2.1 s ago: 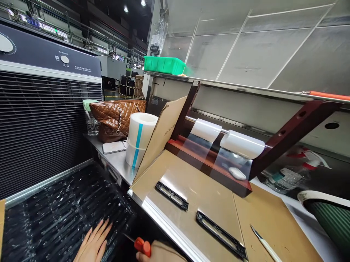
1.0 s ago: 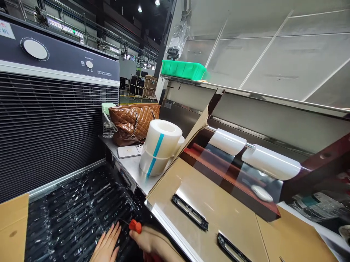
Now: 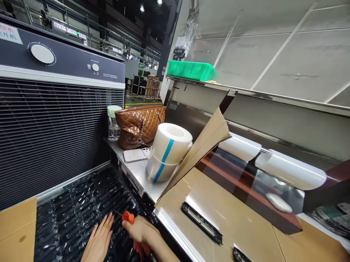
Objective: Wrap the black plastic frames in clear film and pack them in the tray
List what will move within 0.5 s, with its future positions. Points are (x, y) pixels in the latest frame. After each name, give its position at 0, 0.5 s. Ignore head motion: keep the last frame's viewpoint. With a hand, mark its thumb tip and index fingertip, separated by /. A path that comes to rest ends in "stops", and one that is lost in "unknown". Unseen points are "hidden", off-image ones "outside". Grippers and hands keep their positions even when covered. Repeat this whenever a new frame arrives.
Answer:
orange-handled tool: (127, 218) (121, 203)
right hand: (125, 221)/(126, 231) (117, 204)/(118, 215)

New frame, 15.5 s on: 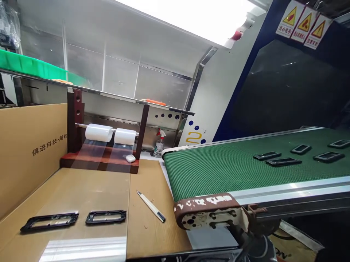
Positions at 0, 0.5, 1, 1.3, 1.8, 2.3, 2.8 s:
black plastic frame: (50, 222) (50, 222) (50, 222) (49, 222) (51, 221) (55, 221) (56, 218)
black plastic frame: (106, 217) (108, 218) (105, 215) (109, 214) (109, 213) (107, 239) (105, 241)

